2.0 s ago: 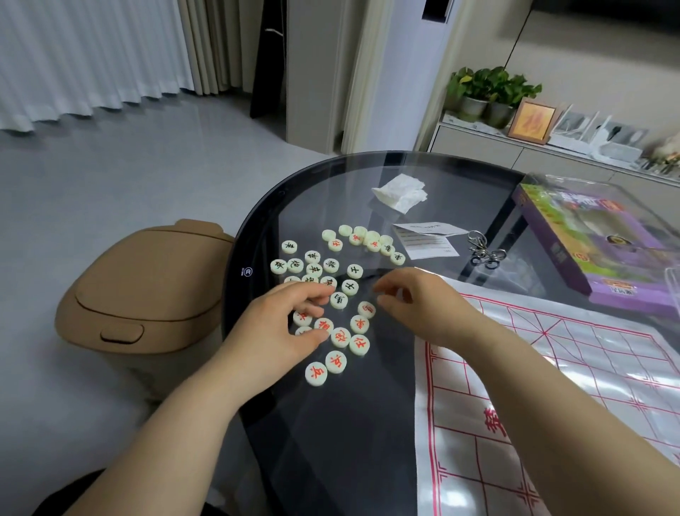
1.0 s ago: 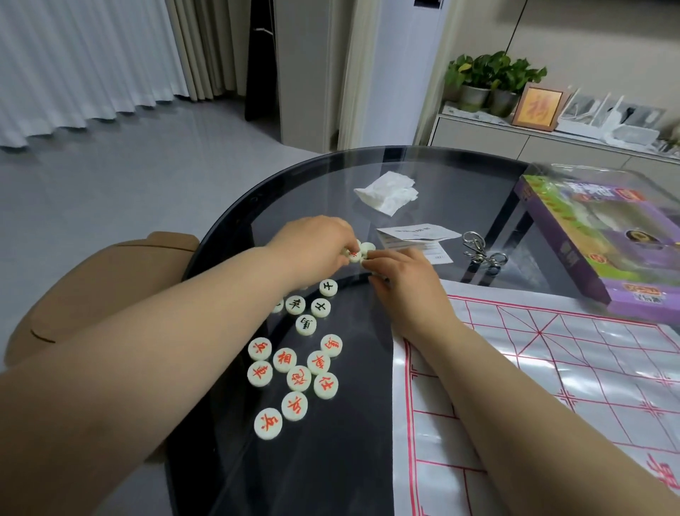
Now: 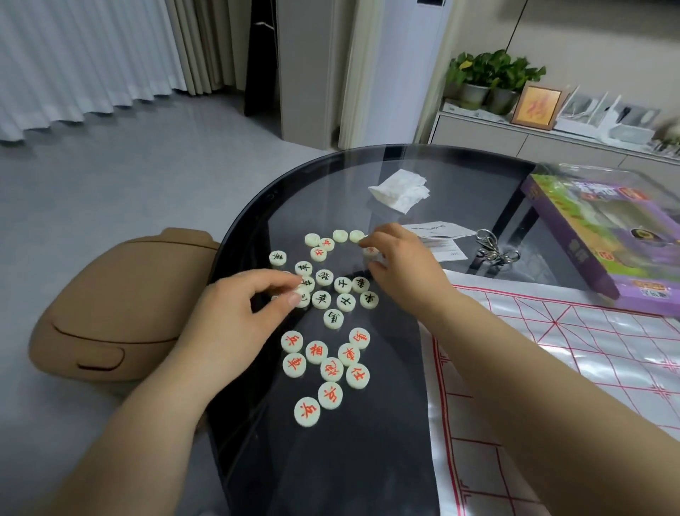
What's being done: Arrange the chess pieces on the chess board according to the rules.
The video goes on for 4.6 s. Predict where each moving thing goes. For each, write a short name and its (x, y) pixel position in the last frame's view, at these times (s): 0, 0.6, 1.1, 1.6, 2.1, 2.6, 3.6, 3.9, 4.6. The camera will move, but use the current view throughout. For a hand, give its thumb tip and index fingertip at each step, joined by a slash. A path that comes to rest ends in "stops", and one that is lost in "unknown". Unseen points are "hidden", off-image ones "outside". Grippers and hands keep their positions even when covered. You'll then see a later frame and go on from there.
round chess piece, red soldier: hidden hidden hidden (384, 336) (382, 341) (381, 341) (383, 351) stops
round chess piece, red soldier: (326, 244) (326, 244) (326, 244) (326, 244) (326, 244) (344, 250) (360, 407) stops
left hand: (299, 288)/(310, 275) (272, 308)/(288, 307) (277, 316)/(292, 316) (329, 245)/(329, 227) (335, 238)/(338, 227) (362, 247)/(353, 239) (391, 420)/(368, 379) (341, 249)/(327, 230) (332, 255)/(337, 221)
right hand: (371, 249)/(356, 235) (363, 256)/(362, 235) (376, 255)/(368, 244) (364, 339)/(360, 301) (371, 330)/(362, 303) (373, 331)/(363, 305) (371, 348)/(362, 309) (381, 332)/(366, 300) (375, 336)/(363, 305)

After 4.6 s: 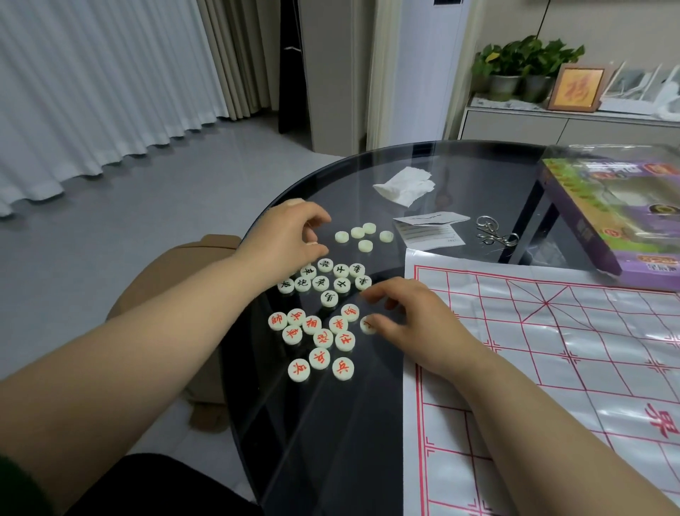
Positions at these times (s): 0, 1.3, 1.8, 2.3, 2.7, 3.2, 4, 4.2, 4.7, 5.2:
round chess piece, red horse: (341, 236) hidden (321, 239) (303, 287) (282, 339) (285, 341) (274, 347) (274, 347) (274, 347) hidden
round chess piece, red cannon: (365, 246) (365, 246) (365, 246) (366, 244) (367, 242) (377, 335) (366, 348) stops
round chess piece, red general: (357, 232) (357, 232) (357, 232) (357, 232) (357, 232) (357, 232) (360, 233) (363, 233) (350, 239) (291, 298)
left hand: (325, 243)/(330, 214) (345, 227)/(348, 224) (310, 228)/(323, 215) (300, 316)/(301, 291) (271, 324)/(272, 301) (277, 325)/(283, 313) (347, 224)/(355, 216) (356, 226)/(352, 228) (344, 235)/(355, 226) (304, 306)/(303, 290)
right hand: (361, 310)/(352, 284) (395, 286)/(377, 277) (390, 266)/(383, 258) (366, 234)/(361, 233) (367, 233)/(361, 225) (370, 341)/(366, 336) (395, 234)/(372, 222) (394, 239)/(374, 231) (387, 243)/(378, 241) (376, 247)/(368, 237)

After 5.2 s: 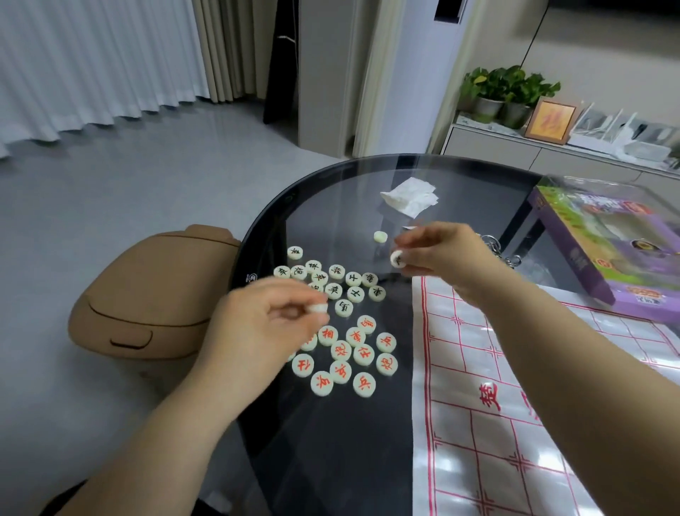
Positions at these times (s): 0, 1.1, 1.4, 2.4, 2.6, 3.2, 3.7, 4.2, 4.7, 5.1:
round chess piece, red general: (317, 309) (338, 406) stops
round chess piece, black character: (380, 236) (380, 236) (380, 236) (398, 292) (399, 294) (395, 294) (420, 297) (484, 316) (500, 330) (513, 341)
round chess piece, black character: (397, 259) (379, 280) (375, 286) (375, 286) (375, 286) (375, 286) hidden hidden hidden hidden
round chess piece, black character: (377, 293) (377, 293) (377, 293) (377, 293) (377, 293) (377, 293) (405, 297) (436, 303) (448, 320) (448, 320)
left hand: (332, 318)/(343, 304) (339, 432)/(344, 374) (350, 417)/(356, 363) (331, 377)/(336, 349) (332, 376)/(333, 339) (347, 332)/(339, 299) (372, 287)/(387, 290) (449, 307)/(466, 276) (401, 288)/(410, 265) (312, 288)/(316, 259)
right hand: (397, 259)/(389, 248) (377, 280)/(377, 284) (389, 229)/(368, 213) (396, 288)/(388, 274) (398, 289)/(389, 275) (389, 291)/(377, 278) (423, 295)/(392, 282) (486, 311)/(463, 295) (490, 320)/(475, 293) (354, 289)/(339, 248)

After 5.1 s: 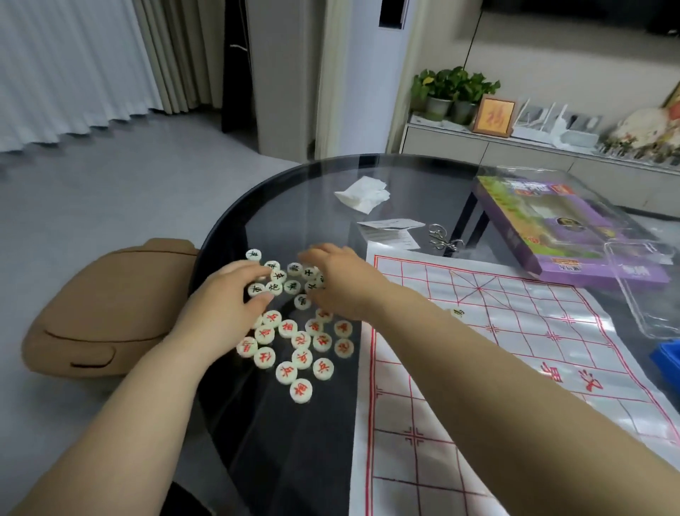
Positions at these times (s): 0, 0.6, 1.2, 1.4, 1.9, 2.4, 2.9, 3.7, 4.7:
round chess piece, black advisor: (325, 291) (325, 291) (325, 291) (325, 291) (325, 291) (325, 291) (325, 291) (347, 294) (439, 306)
round chess piece, black horse: (302, 301) (324, 284) (299, 299) (299, 299) (299, 299) (299, 299) (299, 299) (319, 300) hidden
round chess piece, black character: (256, 289) (256, 284) (249, 284) (264, 271) (394, 274) (393, 283) stops
left hand: (269, 285)/(272, 258) (264, 281)/(272, 255) (253, 284)/(269, 265) (276, 270)/(292, 250) (397, 282)/(414, 260) (357, 267)/(368, 253) (305, 296)/(319, 282) (321, 287)/(332, 275) (414, 307)/(416, 306)
right hand: (310, 282)/(293, 246) (331, 279)/(314, 271) (345, 277)/(332, 271) (373, 271)/(357, 265) (452, 298)/(427, 288) (445, 287)/(428, 267) (346, 294)/(321, 273) (346, 290)/(333, 282) (442, 303)/(426, 290)

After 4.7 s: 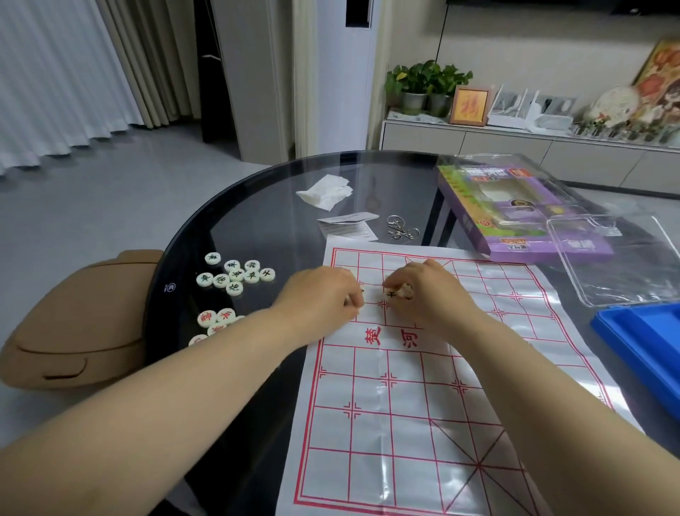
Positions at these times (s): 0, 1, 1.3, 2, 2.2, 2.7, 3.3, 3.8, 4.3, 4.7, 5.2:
left hand: (361, 295)/(366, 294) (205, 276)/(229, 250) (209, 271)/(227, 259) (227, 279)/(241, 279) (236, 279)/(248, 275) (252, 274)/(267, 270) (267, 276)/(275, 262) (381, 293)/(392, 275) (289, 268)/(298, 254) (302, 280)/(305, 278) (348, 280)/(354, 258)
right hand: (391, 289)/(378, 278) (266, 276)/(235, 256) (269, 273)/(251, 268) (289, 284)/(267, 273) (301, 284)/(282, 276) (306, 289)/(283, 281) (377, 276)/(358, 271) (400, 283)/(382, 279) (350, 263)/(330, 252) (329, 268)/(308, 261) (386, 270)/(364, 261)

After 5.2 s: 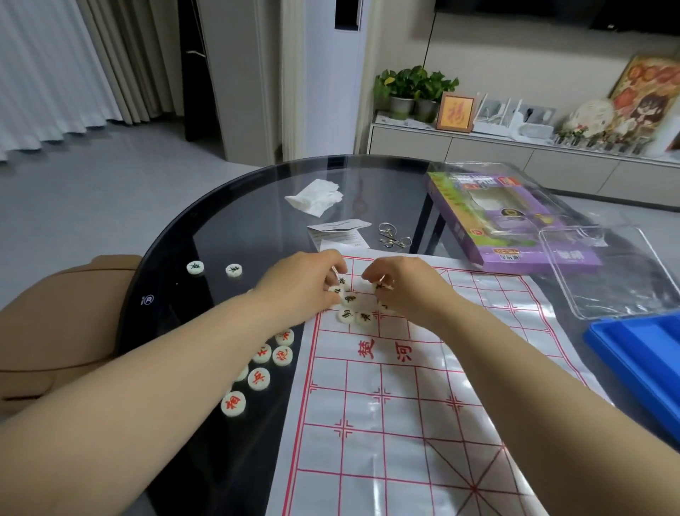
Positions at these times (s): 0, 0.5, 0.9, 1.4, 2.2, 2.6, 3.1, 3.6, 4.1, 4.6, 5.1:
round chess piece, black character: (195, 267) (210, 273) (223, 278) (240, 286) hidden hidden hidden hidden hidden hidden hidden
round chess piece, black cannon: (245, 323) (245, 323) (245, 323) (245, 323) (245, 323) hidden hidden hidden hidden (349, 287) hidden
left hand: (341, 292)/(347, 268) (217, 271)/(245, 248) (208, 272)/(220, 237) (251, 285)/(264, 247) (231, 273)/(251, 255) (221, 273)/(235, 257) (208, 287)/(221, 265) (219, 298)/(234, 276) (222, 293)/(236, 273) (300, 295)/(310, 271) (375, 288)/(379, 261)
right hand: (379, 281)/(357, 271) (310, 290)/(285, 282) (261, 293)/(235, 281) (320, 272)/(308, 261) (270, 307)/(255, 295) (226, 315)/(220, 307) (234, 322)/(230, 313) (259, 322)/(251, 320) (273, 321)/(261, 318) (337, 299)/(328, 290) (396, 286)/(390, 259)

